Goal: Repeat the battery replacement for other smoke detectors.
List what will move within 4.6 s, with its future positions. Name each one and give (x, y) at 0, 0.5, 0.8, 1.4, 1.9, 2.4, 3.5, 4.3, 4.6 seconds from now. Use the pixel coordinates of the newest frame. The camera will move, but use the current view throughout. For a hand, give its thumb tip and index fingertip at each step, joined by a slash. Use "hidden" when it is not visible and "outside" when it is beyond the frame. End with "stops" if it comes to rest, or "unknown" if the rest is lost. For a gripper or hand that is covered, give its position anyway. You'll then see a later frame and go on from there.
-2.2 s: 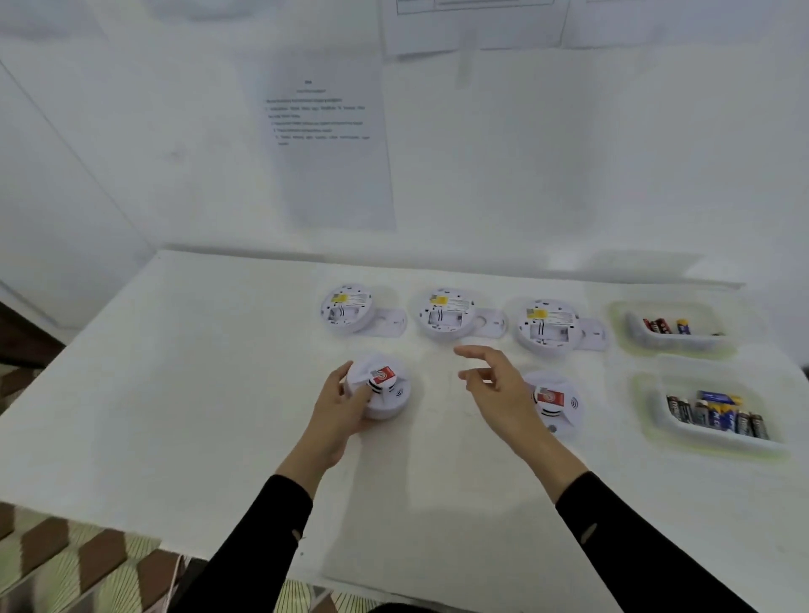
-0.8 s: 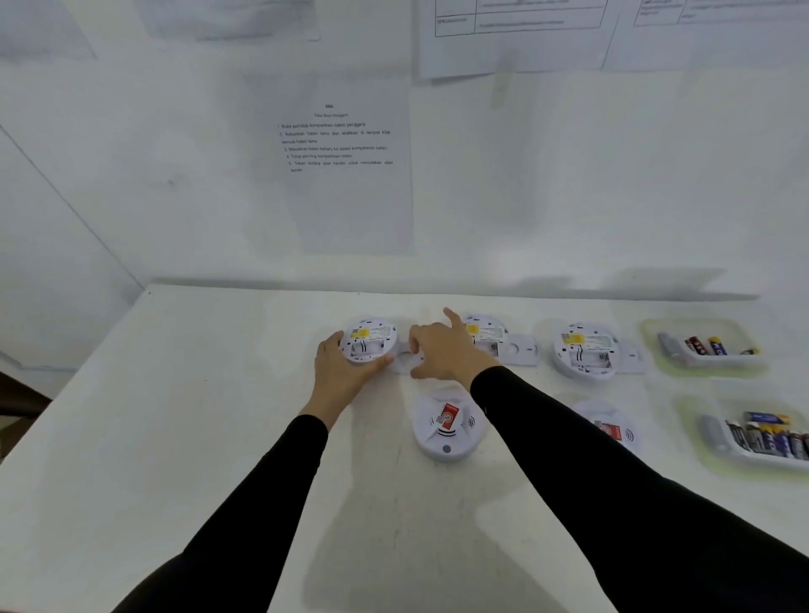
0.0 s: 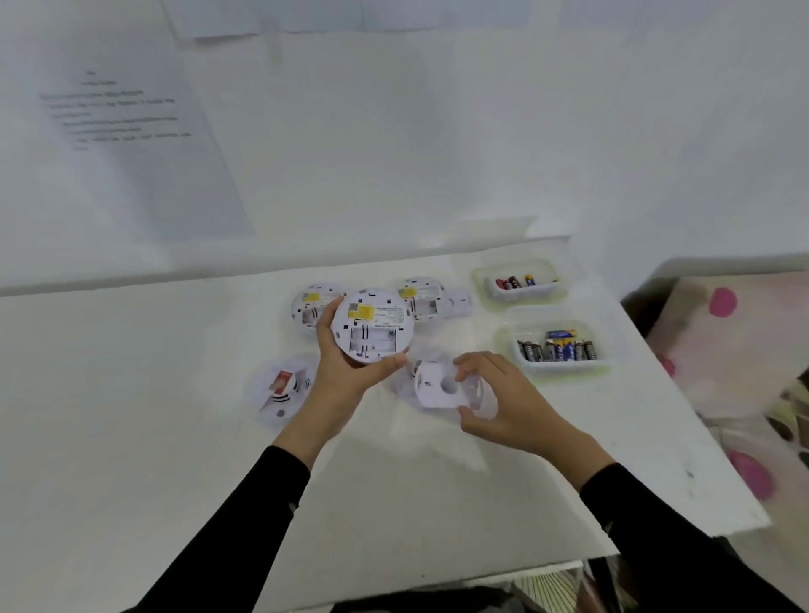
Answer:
white round smoke detector: (373, 326) (451, 329) (460, 307) (460, 299) (472, 291) (468, 288) (450, 289) (468, 292) (469, 290)
white mounting plate: (446, 384) (493, 421) (499, 417) stops
black AA battery: hidden hidden hidden (519, 274) (485, 305) (469, 308) (454, 307) (471, 307) (473, 308)
black AA battery: hidden hidden hidden hidden hidden hidden (508, 253) (474, 294) (471, 298)
left hand: (406, 363)/(353, 301) (411, 318)/(446, 313) (425, 298)/(454, 293) (421, 291)/(453, 285) (435, 287)/(468, 277) (431, 281)/(464, 273) (415, 284)/(444, 276) (447, 287)/(471, 277) (455, 292)/(457, 279)
right hand: (462, 412)/(458, 380) (517, 410)/(506, 390) (529, 267)/(512, 269) (515, 264)/(520, 258) (497, 295)/(501, 294) (480, 304)/(484, 302) (515, 239)/(515, 236) (489, 283)/(478, 263) (502, 286)/(490, 267)

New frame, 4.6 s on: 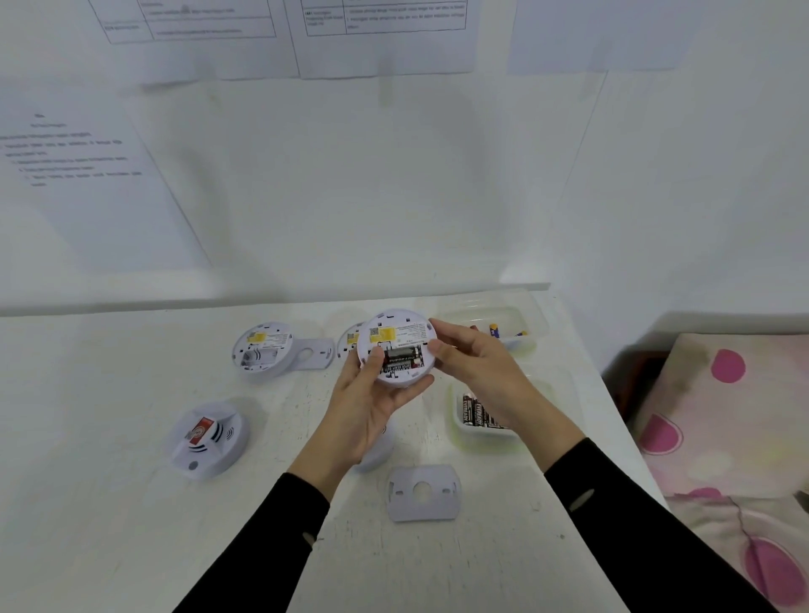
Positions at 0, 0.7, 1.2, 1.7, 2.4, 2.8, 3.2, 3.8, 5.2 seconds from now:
white round smoke detector: (397, 346) (375, 360) (361, 369) (392, 366) (393, 366) (390, 366) (388, 367) (393, 364) (391, 373)
white mounting plate: (423, 493) (421, 495) (424, 452) (397, 369) (395, 362) (391, 362) (389, 365) (394, 362) (394, 369)
black AA battery: (401, 365) (382, 380) (373, 387) hidden hidden hidden hidden hidden hidden
black AA battery: (399, 354) (379, 369) (369, 375) hidden hidden hidden hidden hidden hidden
left hand: (381, 347)/(391, 331) (332, 347)/(373, 343) (322, 360)/(363, 348) (356, 361)/(396, 347) (366, 351)/(382, 342) (361, 356)/(379, 344) (358, 352)/(377, 345) (377, 353)/(382, 336) (370, 360)/(385, 346)
right hand: (430, 344)/(422, 321) (424, 499)/(415, 473) (425, 482)/(424, 423) (387, 394)/(409, 346) (424, 362)/(415, 357) (419, 365)/(410, 357) (414, 369)/(411, 339) (404, 343)/(404, 336) (382, 383)/(388, 339)

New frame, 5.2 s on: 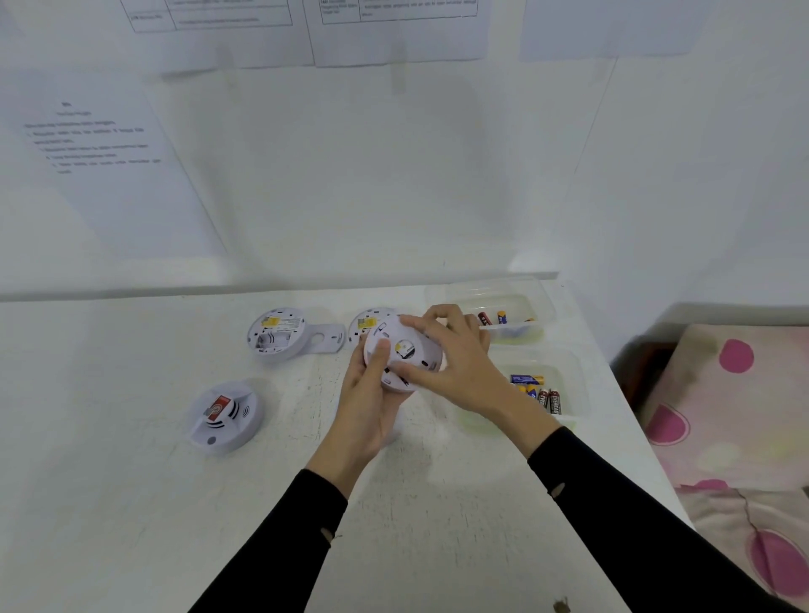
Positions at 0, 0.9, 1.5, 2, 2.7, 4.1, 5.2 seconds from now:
white round smoke detector: (402, 353) (403, 352) (369, 332) (208, 336) (183, 340) (195, 338) (195, 338)
white round smoke detector: (277, 334) (277, 334) (277, 334) (277, 334) (265, 332) (420, 355) (408, 327)
white mounting plate: (404, 349) (400, 352) (369, 337) hidden hidden hidden hidden
red AA battery: (484, 319) (484, 319) (484, 319) (484, 319) (484, 319) (484, 319) (430, 337)
left hand: (382, 340)/(395, 327) (374, 335)/(388, 333) (315, 305)/(371, 325) (194, 342)/(202, 324) (181, 346)/(173, 345) (392, 323)/(423, 324) (370, 304)/(400, 294)
right hand: (393, 360)/(400, 320) (425, 346)/(435, 315) (402, 328)/(396, 299) (317, 372)/(277, 337) (266, 362)/(293, 320) (490, 307)/(480, 299) (443, 329)/(446, 325)

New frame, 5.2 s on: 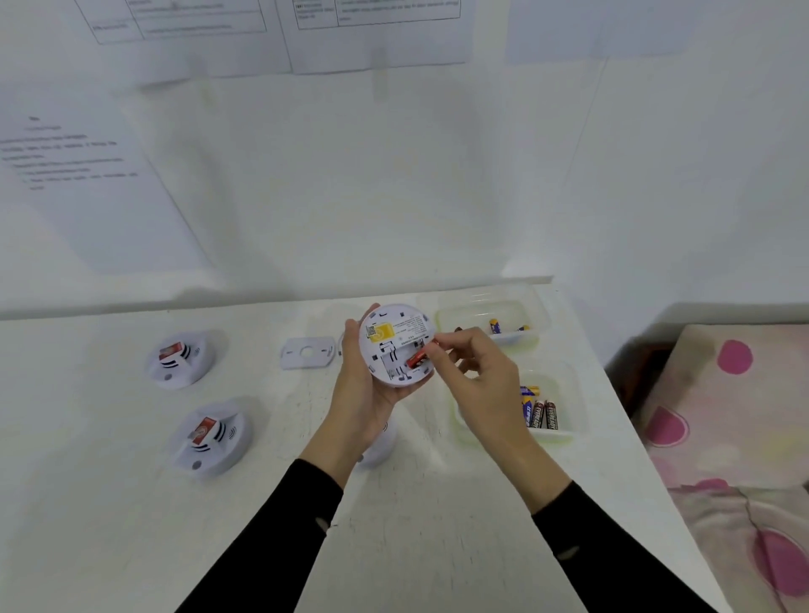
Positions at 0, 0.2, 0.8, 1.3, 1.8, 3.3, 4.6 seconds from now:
white round smoke detector: (397, 344) (395, 341) (393, 339) (388, 338) (399, 337) (402, 336) (414, 336)
red AA battery: (418, 356) (405, 362) (395, 365) (390, 361) (398, 360) (407, 357) (416, 355)
red AA battery: (462, 332) (462, 332) (462, 332) (462, 332) hidden (439, 325) (415, 344)
left hand: (356, 321)/(388, 309) (354, 318)/(384, 305) (352, 314)/(387, 303) (349, 312)/(385, 311) (359, 307)/(392, 299) (364, 311)/(407, 316) (397, 345)/(408, 322)
right hand: (432, 347)/(434, 343) (424, 350)/(424, 349) (411, 357)/(419, 360) (411, 363)/(414, 360) (416, 358)/(419, 345) (457, 316)/(454, 307) (447, 333)/(439, 320)

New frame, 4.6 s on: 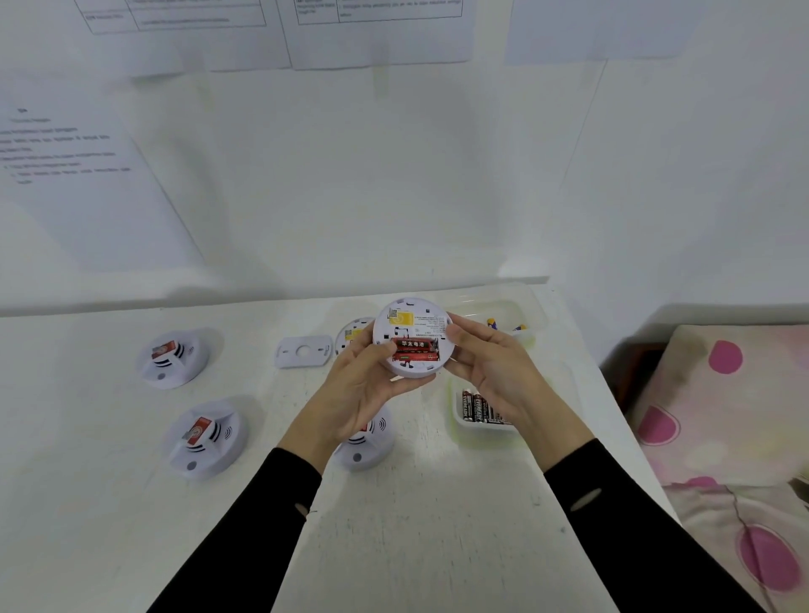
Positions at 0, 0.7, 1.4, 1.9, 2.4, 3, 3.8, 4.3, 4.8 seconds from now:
white round smoke detector: (413, 336) (379, 338) (211, 332) (194, 336) (225, 325) (214, 325) (224, 325) (225, 326) (238, 321)
white mounting plate: (305, 351) (305, 351) (300, 354) (279, 307) (188, 326) (203, 325) (210, 324) (210, 324) (225, 321)
red AA battery: (416, 355) (383, 360) (217, 357) (202, 361) hidden hidden hidden hidden hidden
red AA battery: (415, 344) (384, 347) (223, 343) (209, 346) hidden hidden hidden hidden hidden
left hand: (396, 345)/(407, 322) (357, 330)/(374, 319) (156, 312)/(219, 309) (143, 318)/(201, 314) (180, 313)/(238, 306) (198, 311)/(224, 300) (190, 304)/(226, 300) (199, 310)/(231, 300) (190, 304)/(215, 298)
right hand: (447, 332)/(438, 320) (414, 329)/(406, 318) (297, 359)/(298, 340) (280, 322)/(300, 293) (192, 348)/(230, 305) (241, 324)/(249, 307) (243, 326)/(263, 301) (247, 329)/(252, 314) (256, 330)/(265, 305)

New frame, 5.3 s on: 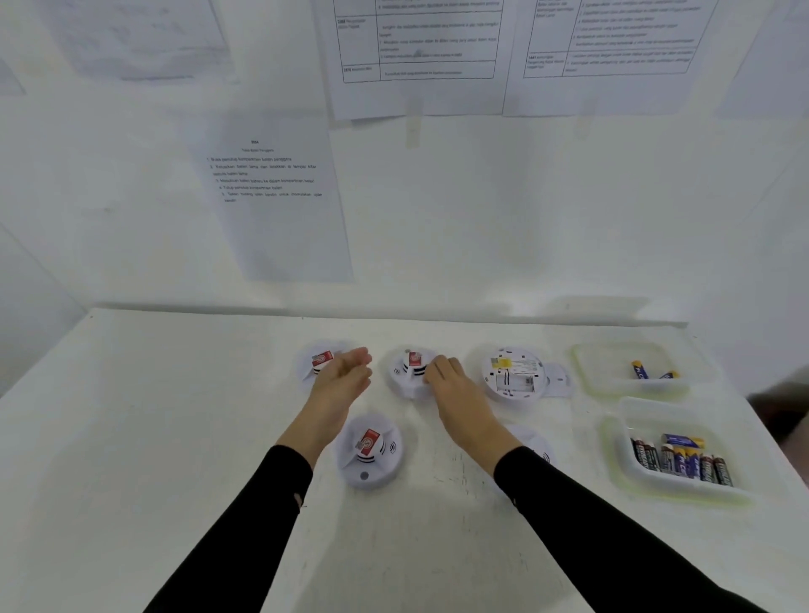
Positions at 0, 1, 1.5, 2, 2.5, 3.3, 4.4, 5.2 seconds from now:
white round smoke detector: (514, 375) (520, 370) (521, 376) (601, 369) (652, 382) (676, 371) (681, 365) (670, 363)
blue and yellow AA battery: (640, 370) (640, 370) (640, 370) (640, 370) (650, 365) (673, 351) (628, 378) (597, 373)
left hand: (365, 368)/(366, 354) (425, 407)/(399, 339) (448, 386)/(389, 358) (513, 337)/(568, 350) (558, 342)/(584, 346) (577, 327)/(602, 324) (576, 319)/(596, 311) (560, 319)/(592, 317)
right hand: (466, 424)/(436, 392) (502, 403)/(532, 352) (499, 408)/(528, 349) (554, 406)/(565, 330) (641, 375)/(643, 358) (697, 342)/(694, 344) (648, 366)/(651, 372) (671, 342)/(652, 343)

